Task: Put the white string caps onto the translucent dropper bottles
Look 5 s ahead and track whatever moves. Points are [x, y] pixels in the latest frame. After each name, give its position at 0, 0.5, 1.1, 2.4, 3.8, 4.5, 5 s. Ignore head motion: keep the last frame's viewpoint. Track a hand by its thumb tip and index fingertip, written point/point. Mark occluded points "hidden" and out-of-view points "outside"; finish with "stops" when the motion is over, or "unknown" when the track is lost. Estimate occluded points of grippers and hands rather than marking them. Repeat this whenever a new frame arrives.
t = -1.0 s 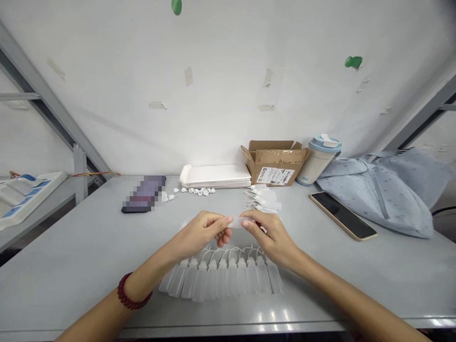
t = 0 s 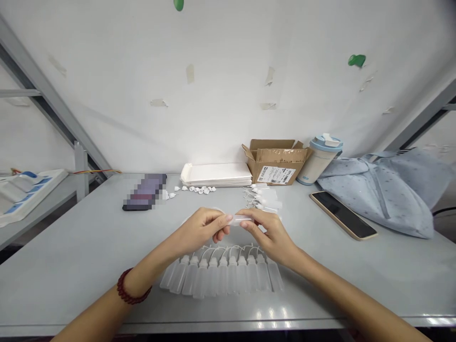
translucent dropper bottle: [239, 219] [247, 201] [265, 186] [267, 189] stops
translucent dropper bottle: hidden hidden [183, 232] [184, 234] [237, 217] [239, 219] [242, 220]
white string cap: hidden hidden hidden [190, 220] [229, 211] [230, 216] [231, 216]
left hand: [233, 215]/[227, 238] [219, 205]/[219, 216] [203, 196]/[212, 194] [185, 223]/[185, 222] [234, 215]/[235, 207] [236, 218]/[236, 217] [235, 219]/[237, 220]
right hand: [242, 221]/[233, 221] [253, 200]/[248, 202] [269, 185]/[264, 183] [253, 200]/[249, 201] [235, 223]/[241, 210] [240, 223]/[233, 212] [241, 224]/[238, 216]

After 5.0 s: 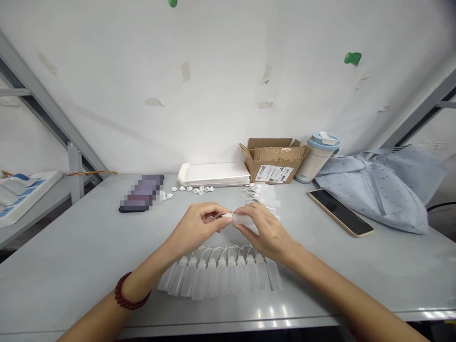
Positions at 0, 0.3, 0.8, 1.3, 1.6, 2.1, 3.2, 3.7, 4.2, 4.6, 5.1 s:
translucent dropper bottle: [241, 219] [242, 220] [246, 222] [248, 219] [244, 221] [247, 222] [245, 224] [267, 188] [265, 185] [266, 188] [266, 188]
white string cap: [229, 217] [229, 216] [234, 221] [234, 217] [231, 219] [235, 221] [235, 224] [255, 187] stops
left hand: [234, 219]/[235, 220] [234, 219]/[236, 216] [237, 224]/[236, 228] [237, 217]/[236, 229] [235, 213]/[229, 235] [236, 226]/[237, 228] [236, 228]/[232, 237] [225, 211]/[225, 211] [202, 193]/[203, 196] [198, 194]/[204, 191] [199, 197]/[207, 195]
right hand: [239, 224]/[236, 216] [238, 225]/[237, 216] [245, 226]/[244, 222] [247, 222]/[244, 211] [245, 225]/[239, 217] [248, 219]/[240, 223] [245, 216]/[251, 233] [272, 184]/[269, 191] [271, 182]/[264, 177] [278, 181]/[273, 181] [277, 260]/[266, 269]

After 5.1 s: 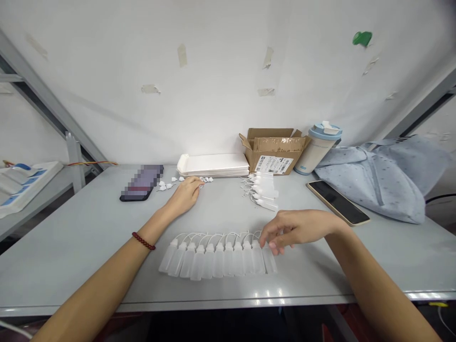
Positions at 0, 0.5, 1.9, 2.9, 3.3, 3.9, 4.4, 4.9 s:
translucent dropper bottle: [269, 259] [275, 260] [236, 224] [238, 217] [239, 217] [242, 215] [242, 213] [244, 210]
white string cap: [200, 184] [200, 188] [227, 215] [229, 213] [231, 212] [232, 212] stops
left hand: [198, 187]/[206, 185] [200, 189]/[206, 188] [232, 212]/[230, 219] [233, 208]/[226, 223] [234, 209]/[233, 217] [234, 217]/[238, 215] [234, 208]/[226, 225] [237, 214]/[236, 217]
right hand: [272, 245]/[261, 253] [275, 258]/[271, 269] [244, 231]/[242, 235] [240, 218]/[246, 219] [240, 216]/[246, 217] [243, 211]/[250, 213] [239, 213]/[243, 210] [247, 204]/[245, 211]

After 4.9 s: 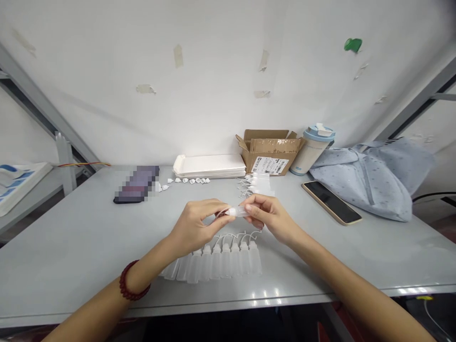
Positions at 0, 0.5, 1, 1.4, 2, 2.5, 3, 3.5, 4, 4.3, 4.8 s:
translucent dropper bottle: [242, 212] [240, 210] [240, 212] [240, 201] [265, 176] [263, 178] stops
translucent dropper bottle: [255, 257] [255, 257] [255, 257] [255, 257] [255, 257] [255, 257] [255, 257] [255, 257] [261, 257] [261, 251] [247, 224]
white string cap: [232, 212] [230, 210] [230, 213] [233, 201] [254, 176] [251, 177] [250, 178] [250, 178] hidden hidden hidden
white string cap: hidden hidden hidden hidden hidden [168, 185] [172, 189] [185, 196] [195, 200] [200, 198] [218, 211]
left hand: [234, 216]/[233, 218] [231, 209]/[229, 223] [231, 217]/[233, 222] [215, 199]/[216, 203] [165, 187]/[168, 182] [169, 188]/[171, 186] [172, 191]/[174, 191] [188, 196]/[185, 199] [198, 200]/[190, 204] [204, 198]/[198, 200] [225, 214]/[219, 215]
right hand: [244, 205]/[242, 213] [240, 213]/[239, 208] [243, 210]/[240, 210] [247, 198]/[244, 199] [274, 177]/[273, 174] [268, 182]/[266, 179] [270, 180]/[266, 180] [263, 223]/[258, 229] [266, 268]/[257, 272] [264, 260]/[261, 268] [256, 239]/[254, 239]

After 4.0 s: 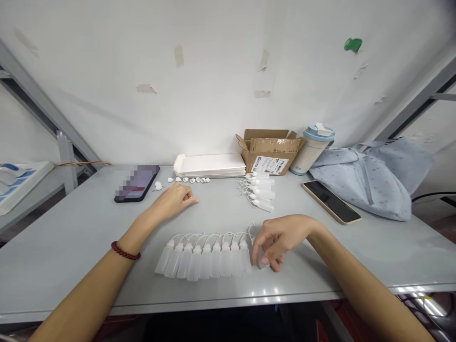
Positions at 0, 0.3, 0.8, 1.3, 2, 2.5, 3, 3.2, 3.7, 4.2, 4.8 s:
translucent dropper bottle: [260, 256] [260, 249] [246, 222] [238, 226] [237, 224] [238, 223] [239, 222] [239, 221] stops
white string cap: [195, 199] [200, 197] [218, 210] [226, 214] [228, 217] stops
left hand: [199, 199]/[190, 203] [204, 197]/[198, 199] [224, 213]/[219, 213] [229, 214]/[231, 213] [231, 214]/[227, 227] [232, 218]/[235, 222] [232, 219]/[234, 224] [233, 219]/[235, 222] [232, 214]/[223, 229] [232, 218]/[230, 221] [232, 211]/[223, 232]
right hand: [265, 266]/[256, 270] [263, 258]/[260, 266] [255, 238]/[253, 237] [251, 238]/[250, 237] [253, 236]/[253, 232] [255, 231]/[253, 229] [255, 228]/[253, 226] [253, 226]/[254, 224] [240, 223]/[245, 218] [239, 213]/[242, 216] [238, 216]/[241, 214]

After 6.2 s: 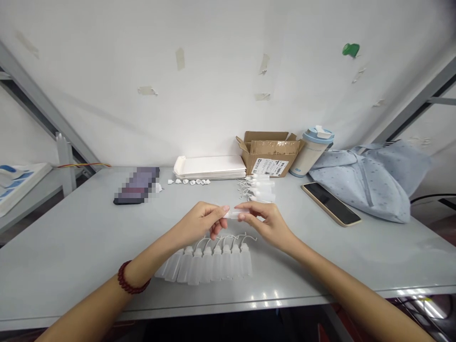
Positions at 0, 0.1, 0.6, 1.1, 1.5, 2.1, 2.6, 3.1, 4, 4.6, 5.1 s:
translucent dropper bottle: [238, 214] [239, 216] [240, 217] [240, 217] [240, 216] [240, 204] [265, 178] stops
translucent dropper bottle: [246, 259] [246, 259] [246, 259] [246, 259] [246, 259] [246, 259] [246, 259] [246, 259] [246, 259] [255, 258] [258, 248]
white string cap: [227, 214] [229, 216] [230, 217] [231, 218] [230, 217] [231, 204] [254, 178] stops
white string cap: hidden hidden hidden hidden hidden hidden hidden [159, 187] [163, 193] [188, 199] [201, 199]
left hand: [232, 208]/[225, 230] [233, 210]/[226, 231] [235, 218]/[226, 233] [234, 220]/[227, 231] [234, 215]/[228, 232] [230, 207]/[225, 219] [202, 191]/[202, 199] [155, 186]/[159, 183] [161, 194]/[165, 193] [186, 201]/[192, 200] [204, 202]/[204, 202]
right hand: [239, 215]/[234, 211] [240, 213]/[235, 213] [241, 211]/[237, 217] [241, 209]/[242, 221] [241, 208]/[238, 219] [247, 201]/[242, 199] [274, 178]/[269, 174] [275, 177]/[269, 173] [261, 252]/[250, 253] [261, 272]/[248, 269] [255, 249]/[253, 252]

